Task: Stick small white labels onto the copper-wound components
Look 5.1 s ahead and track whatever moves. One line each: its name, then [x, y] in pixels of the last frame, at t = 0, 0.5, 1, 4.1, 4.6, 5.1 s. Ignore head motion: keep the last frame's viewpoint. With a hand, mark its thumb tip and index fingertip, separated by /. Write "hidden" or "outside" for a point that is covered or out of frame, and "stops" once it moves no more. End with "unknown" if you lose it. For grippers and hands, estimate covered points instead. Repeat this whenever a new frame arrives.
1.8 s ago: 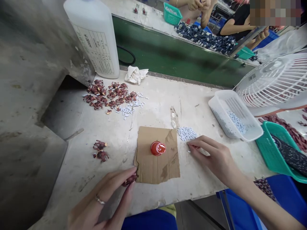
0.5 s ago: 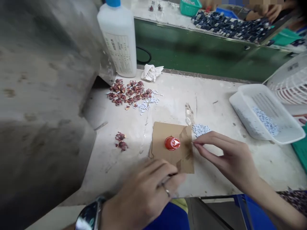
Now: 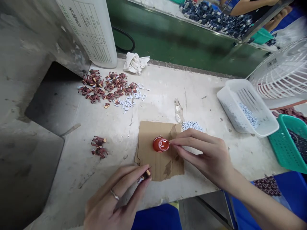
small copper-brown component: [145, 175] [145, 172] [153, 176] [230, 64] stops
small white label: [168, 143] [169, 143] [166, 176] hidden hidden hidden
left hand: [142, 178]/[148, 169] [154, 182]/[150, 165] [150, 178]/[154, 170] unknown
right hand: [178, 146]/[170, 145] [178, 147]/[170, 147] [176, 182]/[166, 181] [202, 143]/[189, 139] [178, 151]/[172, 150] [178, 146]/[172, 146]

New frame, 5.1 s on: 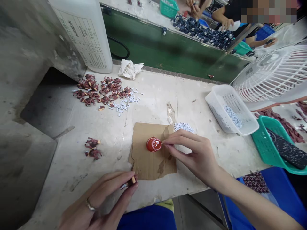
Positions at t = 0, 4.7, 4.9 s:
small copper-brown component: [130, 183] [127, 178] [120, 186]
small white label: hidden [179, 147] [164, 143]
left hand: [129, 186]/[129, 175] [124, 188]/[123, 176] [126, 185]/[127, 175]
right hand: [169, 146]/[164, 146] [185, 148]/[180, 148] [171, 147]/[164, 146]

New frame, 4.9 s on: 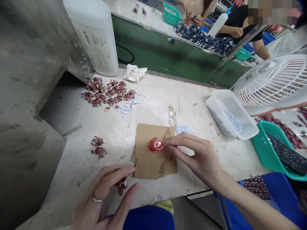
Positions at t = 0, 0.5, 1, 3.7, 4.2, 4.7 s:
small copper-brown component: [122, 184] [124, 184] [146, 181] [197, 79] stops
small white label: [165, 144] [162, 144] [160, 168] hidden hidden hidden
small white label: hidden hidden hidden [189, 144] [162, 143] [162, 143]
left hand: [129, 182]/[131, 173] [128, 183]/[132, 172] [143, 182]/[145, 177] unknown
right hand: [172, 148]/[166, 146] [170, 147]/[163, 145] [168, 171]/[162, 170] [194, 148]/[191, 148] [168, 146]/[163, 145] [171, 147]/[164, 146]

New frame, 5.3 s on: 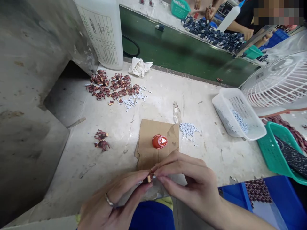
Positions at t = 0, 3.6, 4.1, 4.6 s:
small copper-brown component: [148, 178] [214, 73] stops
small white label: hidden [167, 139] [168, 143] [157, 173]
right hand: [161, 179]/[155, 179] [174, 142]/[169, 141] [176, 148]/[170, 147] [164, 177]/[157, 177]

